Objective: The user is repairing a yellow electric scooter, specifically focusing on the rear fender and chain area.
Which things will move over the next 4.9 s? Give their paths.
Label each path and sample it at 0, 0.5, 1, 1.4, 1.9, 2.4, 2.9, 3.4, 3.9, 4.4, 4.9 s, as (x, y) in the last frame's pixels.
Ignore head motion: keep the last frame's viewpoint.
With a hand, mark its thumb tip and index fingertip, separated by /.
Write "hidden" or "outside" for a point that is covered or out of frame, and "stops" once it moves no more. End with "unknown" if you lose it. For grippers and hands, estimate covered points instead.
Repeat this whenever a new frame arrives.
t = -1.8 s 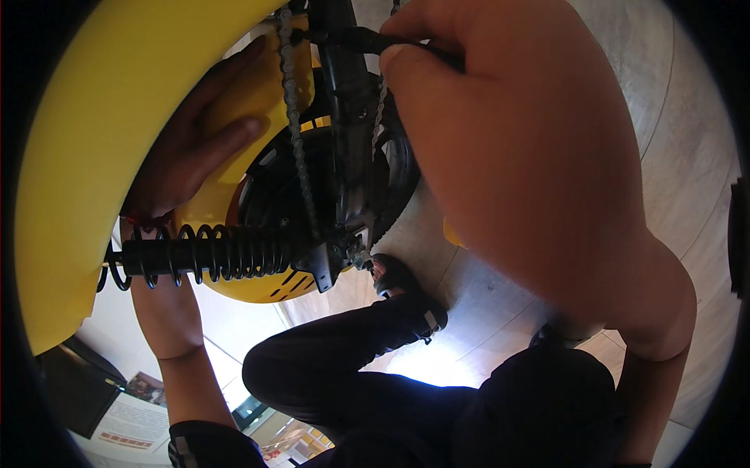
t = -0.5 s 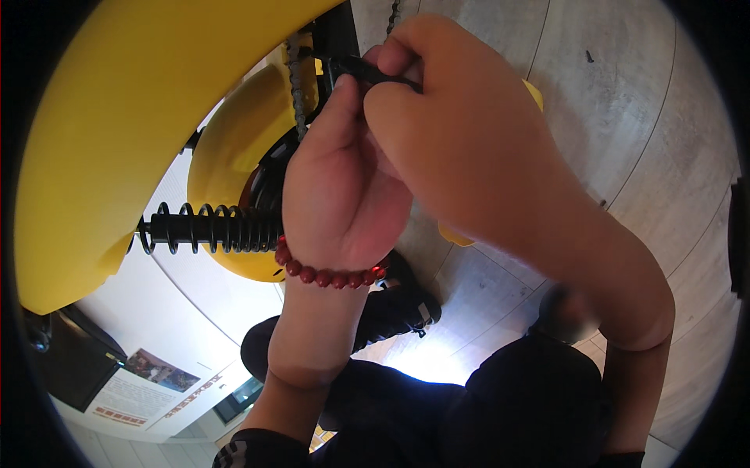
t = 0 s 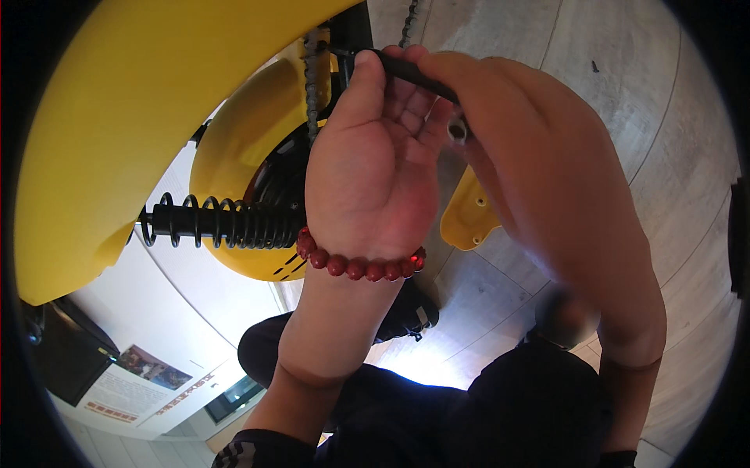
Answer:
black screwdriver with socket head: (401, 70) (430, 81) (423, 61) (423, 71) (412, 61) (437, 86) (430, 84) (427, 78) (430, 76) (430, 89) (430, 93)
small black screw: (322, 47) (328, 48) (332, 50) (334, 52) (337, 55) (343, 52) (341, 56) (343, 59) (334, 55) (336, 55) (345, 61)
left hand: (354, 68)/(398, 61) (372, 57)/(412, 61) (393, 64)/(421, 44) (385, 62)/(433, 41) (369, 61)/(416, 40) (398, 70)/(437, 64) (373, 67)/(418, 50) (368, 66)/(415, 48) (376, 70)/(423, 52) (385, 75)/(442, 65) (371, 74)/(423, 64)
right hand: (456, 139)/(430, 73) (481, 105)/(491, 76) (460, 132)/(457, 73) (475, 85)/(457, 92) (484, 67)/(457, 132) (470, 149)/(482, 95) (463, 131)/(484, 111) (475, 119)/(482, 101) (482, 98)/(502, 147) (453, 125)/(458, 168) (476, 110)/(476, 154)

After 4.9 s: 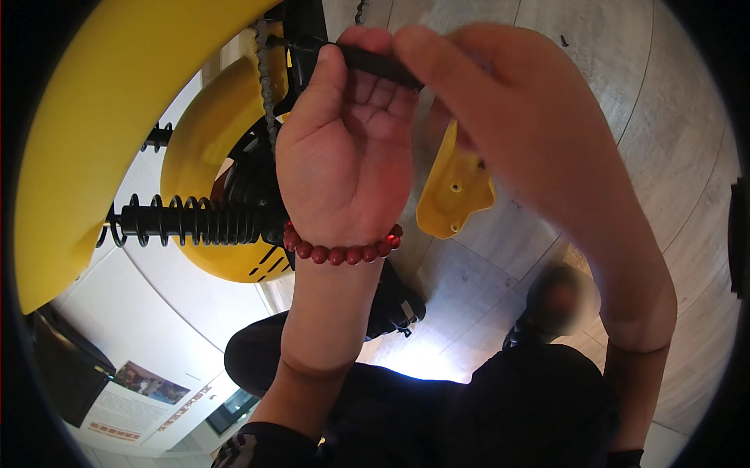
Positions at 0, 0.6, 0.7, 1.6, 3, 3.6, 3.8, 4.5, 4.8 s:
black screwdriver with socket head: (363, 61) (370, 59) (359, 58) (354, 45) (364, 61) (364, 57) (312, 47) (355, 57) (357, 70)
left hand: (305, 53)/(356, 35) (326, 53)/(374, 36) (305, 54)/(342, 43) (312, 49)/(362, 16) (323, 69)/(359, 36) (335, 58)/(370, 40) (321, 55)/(359, 37) stops
right hand: (411, 69)/(421, 118) (400, 66)/(429, 98) (384, 115)/(428, 96) (394, 34)/(438, 68) (374, 121)/(419, 83) (360, 99)/(413, 105) (389, 107)/(440, 111) (395, 114)/(443, 101) (460, 127)/(493, 108)

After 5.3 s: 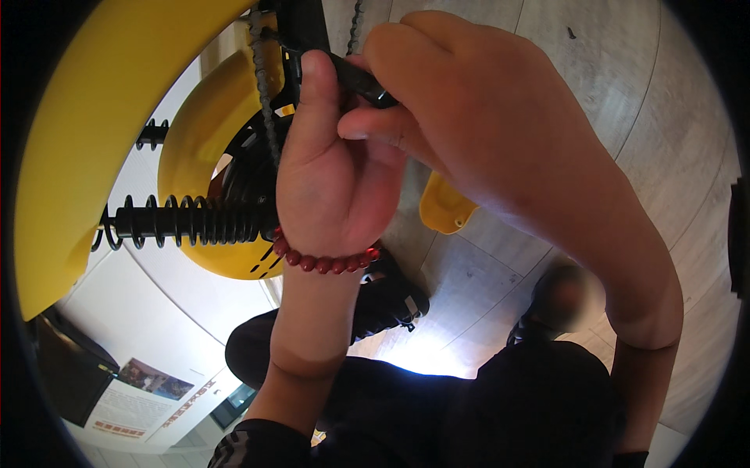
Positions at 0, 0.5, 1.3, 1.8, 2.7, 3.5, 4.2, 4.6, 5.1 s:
black screwdriver with socket head: (349, 74) (363, 61) (453, 60) (453, 9) (641, 83) (640, 118) hidden hidden (661, 235)
small black screw: (571, 33) (571, 33) (571, 33) (571, 33) (571, 33) (571, 33) (571, 33) (458, 295) (330, 445)
left hand: (283, 71)/(354, 56) (243, 110)/(237, 64) (306, 179)/(307, 124) (170, 218)/(161, 193) (176, 210)/(164, 176) (177, 216)/(168, 190) (176, 207)/(160, 173) (186, 221)/(176, 197) (203, 208)/(193, 184)
right hand: (382, 127)/(423, 92) (382, 107)/(408, 84) (485, 87)/(492, 64) (530, 24)/(531, 42) (666, 42)/(640, 15) (639, 46)/(624, 34) (603, 44)/(603, 38) (566, 33)/(576, 38) (643, 213)/(644, 203)

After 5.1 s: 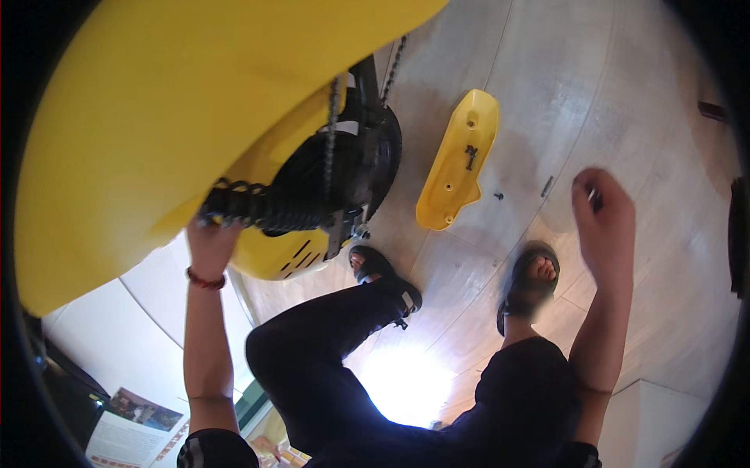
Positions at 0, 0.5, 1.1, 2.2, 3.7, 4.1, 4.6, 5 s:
black screwdriver with socket head: (595, 200) outside outside hidden hidden hidden hidden hidden
small black screw: (439, 299) (378, 395) hidden hidden hidden hidden hidden hidden
left hand: (237, 212)/(226, 190) outside outside unknown
right hand: (581, 189)/(582, 184) outside outside unknown

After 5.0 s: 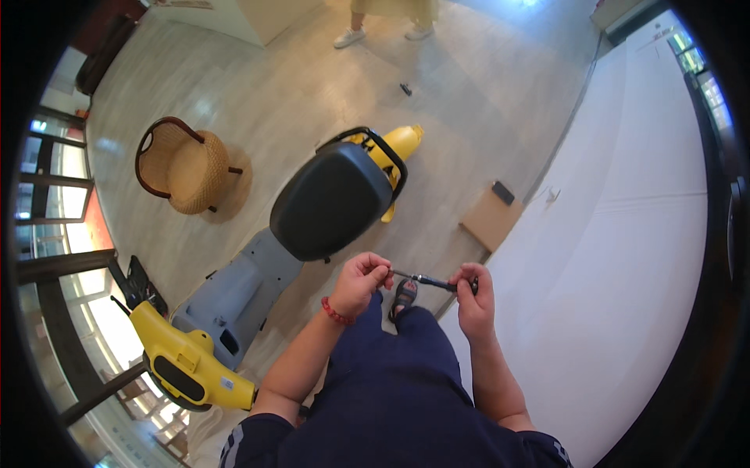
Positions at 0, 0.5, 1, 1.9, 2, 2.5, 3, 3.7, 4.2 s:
black screwdriver with socket head: (436, 283) (454, 296) (451, 307) (426, 274) (420, 262) (402, 229) (382, 214) (363, 203) (360, 202)
small black screw: hidden hidden (408, 279) (399, 264) (394, 253) (385, 218) (366, 199) (350, 190) (348, 189)
left hand: (384, 268)/(386, 268) (404, 273)/(406, 275) (405, 280)/(410, 276) (396, 264)/(398, 261) (391, 252)/(394, 250) (383, 218)/(387, 215) (365, 201)/(368, 199) (349, 192)/(352, 188) (345, 192)/(350, 188)
right hand: (461, 282)/(463, 266) (477, 298)/(481, 284) (479, 313)/(483, 296) (438, 278)/(438, 270) (431, 265)/(431, 259) (409, 234)/(408, 230) (388, 219)/(387, 218) (371, 209)/(369, 206) (367, 207)/(366, 203)

